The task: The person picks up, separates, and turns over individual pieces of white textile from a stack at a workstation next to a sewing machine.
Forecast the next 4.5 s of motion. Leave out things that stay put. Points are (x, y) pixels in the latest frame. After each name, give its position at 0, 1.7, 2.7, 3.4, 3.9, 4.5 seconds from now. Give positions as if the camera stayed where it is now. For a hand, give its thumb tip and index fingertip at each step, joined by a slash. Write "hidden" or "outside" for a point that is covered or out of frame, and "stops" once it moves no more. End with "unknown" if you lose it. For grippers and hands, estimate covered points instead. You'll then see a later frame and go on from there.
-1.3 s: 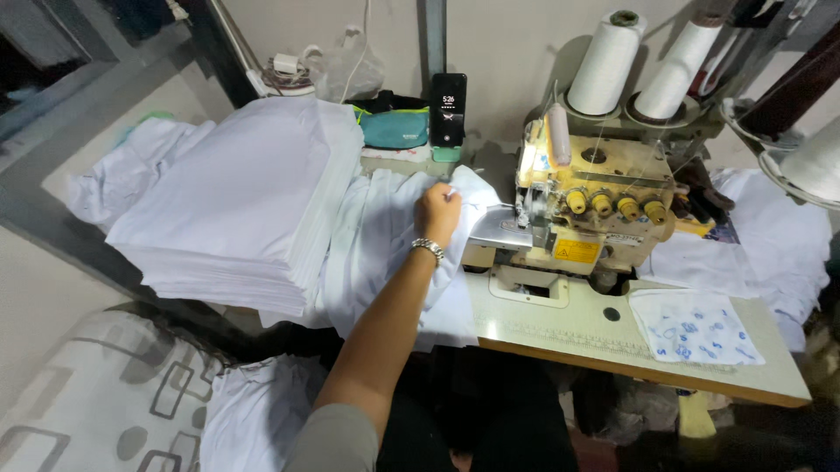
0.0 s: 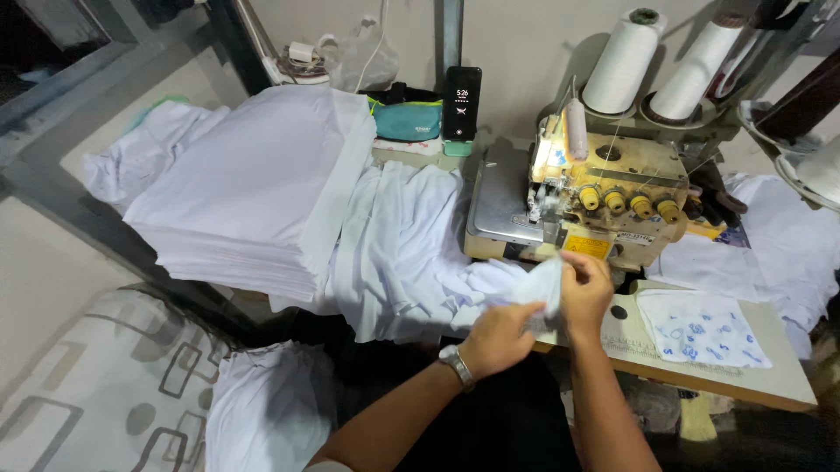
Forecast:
white fabric piece: (512, 288) (359, 373) (246, 421) stops
left hand: (532, 331)/(543, 302) (392, 193)/(363, 169) (301, 245)/(310, 206) (279, 233)/(284, 225) stops

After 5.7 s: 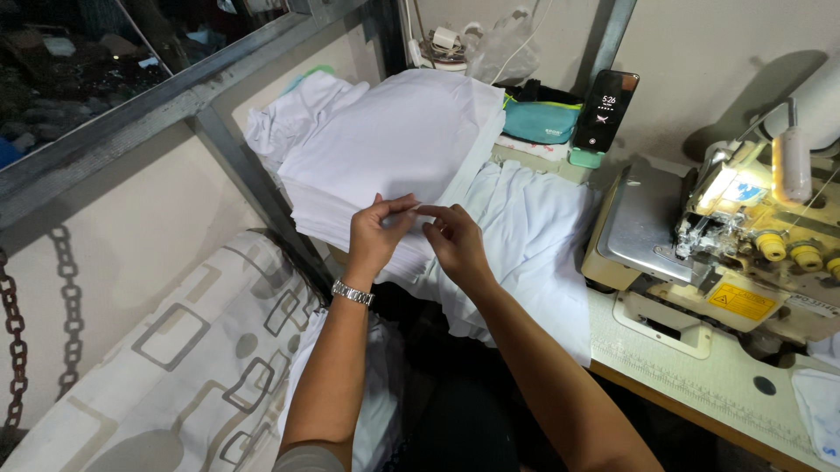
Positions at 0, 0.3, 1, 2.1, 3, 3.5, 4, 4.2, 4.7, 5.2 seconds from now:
left hand: (415, 211)/(416, 204) (413, 208)/(414, 200) (416, 203)/(417, 197) (288, 107)/(287, 107) (279, 77)/(280, 79) (291, 51)/(289, 56) (317, 71)/(316, 65) (370, 121)/(367, 112) (417, 206)/(415, 193) (420, 201)/(417, 194)
right hand: (428, 224)/(419, 210) (428, 236)/(421, 217) (435, 262)/(420, 227) (437, 269)/(419, 229) (437, 273)/(418, 228) (441, 272)/(419, 226) (439, 268)/(419, 225) (444, 236)/(446, 222) (448, 193)/(440, 189) (434, 203)/(433, 200)

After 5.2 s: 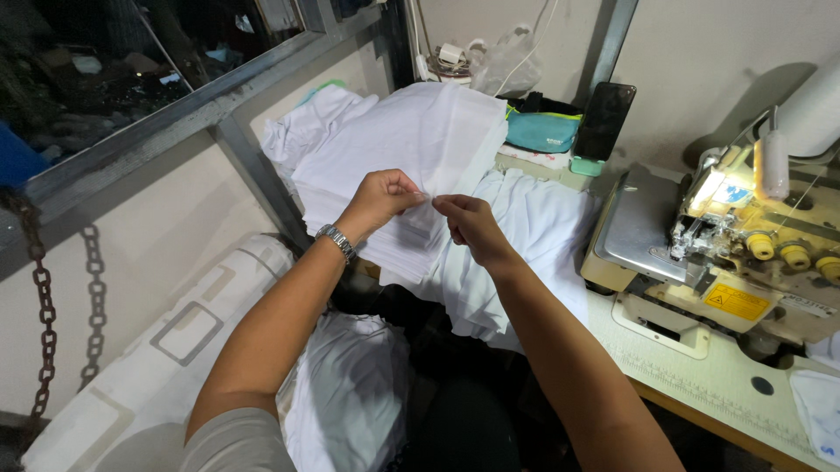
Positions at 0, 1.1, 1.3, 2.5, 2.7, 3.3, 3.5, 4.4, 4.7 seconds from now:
small white fabric scrap: hidden (408, 199) (405, 196) (388, 173) (393, 176) (621, 245) (714, 271) (796, 333) (750, 360)
white fabric piece: (404, 144) (407, 138) (407, 134) (397, 127) (396, 121) (409, 141) (419, 139) (403, 154) (403, 154)
left hand: (423, 200)/(420, 194) (396, 168)/(392, 161) (384, 155)/(379, 151) (308, 79)/(306, 81) (295, 76)/(298, 73) (339, 94)/(343, 86) (411, 158)/(413, 153) (645, 331)/(654, 315) (621, 303)/(634, 308)
right hand: (436, 203)/(435, 201) (429, 212)/(433, 212) (428, 211)/(432, 212) (421, 181)/(423, 189) (427, 180)/(431, 189) (688, 276)/(682, 259) (788, 311)/(776, 298) outside outside

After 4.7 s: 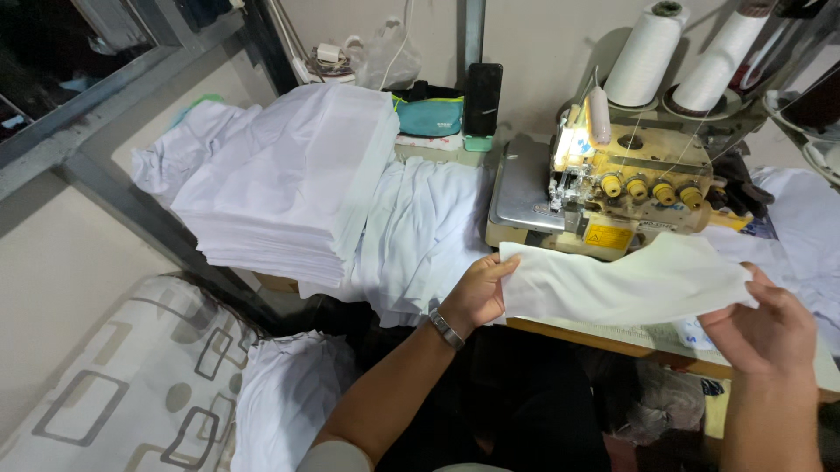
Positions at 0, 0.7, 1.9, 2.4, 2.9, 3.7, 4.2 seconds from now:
small white fabric scrap: (627, 282) (560, 296) (725, 249) stops
white fabric piece: (286, 160) (286, 160) (286, 160) (286, 160) (286, 158) (424, 284) (523, 259)
left hand: (520, 259)/(531, 260) (547, 266)/(566, 267) (466, 293)/(488, 283) (403, 280)/(414, 266) (298, 215)/(291, 199) (493, 197)/(496, 206) (545, 201)/(544, 193)
right hand: (749, 284)/(734, 287) (642, 271)/(643, 251) (803, 221)/(830, 233) unknown

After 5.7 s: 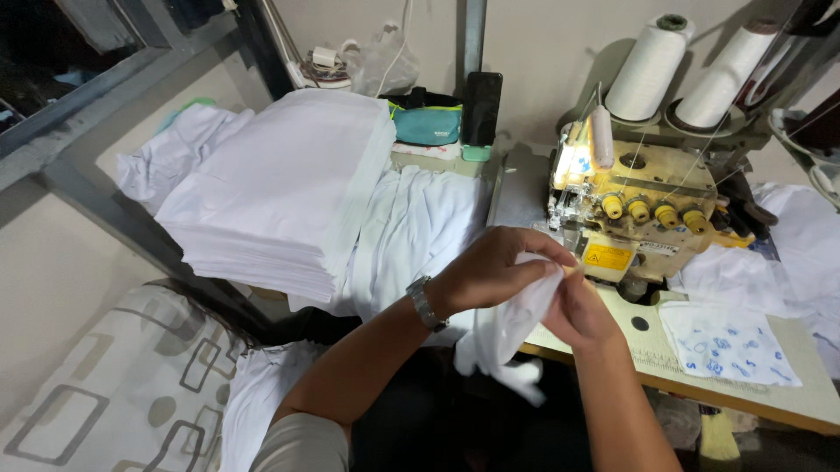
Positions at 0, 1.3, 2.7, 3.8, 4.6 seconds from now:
white fabric piece: (509, 321) (491, 262) (459, 301) stops
white fabric piece: (278, 170) (278, 170) (278, 170) (278, 170) (271, 150)
left hand: (554, 265)/(569, 258) (426, 174)/(428, 166) (300, 233)/(303, 226) (300, 232)/(309, 222) (127, 76)/(123, 74)
right hand: (577, 266)/(528, 265) (583, 226)/(585, 227) (524, 287)/(525, 282) stops

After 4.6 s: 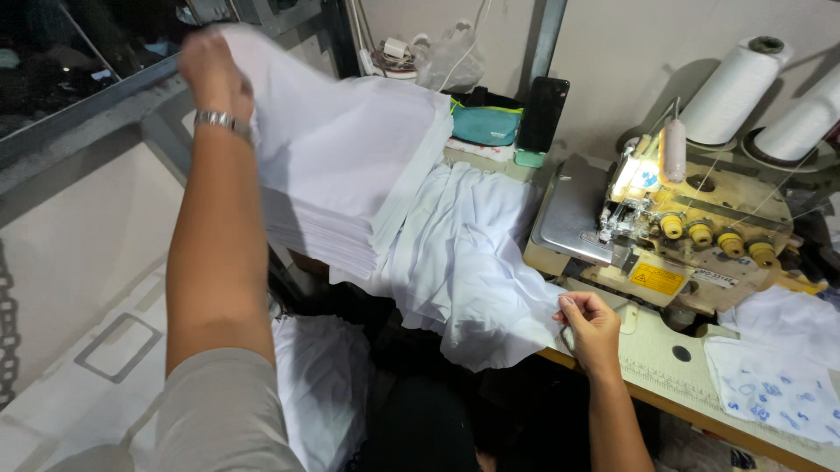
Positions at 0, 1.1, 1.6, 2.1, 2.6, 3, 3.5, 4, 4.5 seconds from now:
white fabric piece: (499, 302) (504, 321) (503, 320) (508, 319) (512, 315) (505, 312) (497, 310) (504, 313) (506, 320)
white fabric piece: (335, 131) (562, 244) (512, 208) (494, 178) (471, 223) (482, 236) (487, 241) (477, 278) (496, 228)
left hand: (221, 47)/(218, 45) (578, 221)/(586, 220) (529, 141)/(534, 150) (523, 51)/(518, 68) (510, 102)/(478, 110) (491, 141)/(536, 155) (497, 144)/(523, 148) (561, 180)/(563, 175) (519, 102)/(517, 92)
right hand: (563, 300)/(562, 300) (562, 300)/(562, 297) (560, 299)/(560, 296) (564, 300)/(561, 301) (557, 278)/(563, 260) (533, 226)/(534, 185) (525, 205)/(525, 195) (526, 231)/(533, 205) (524, 275)/(524, 281)

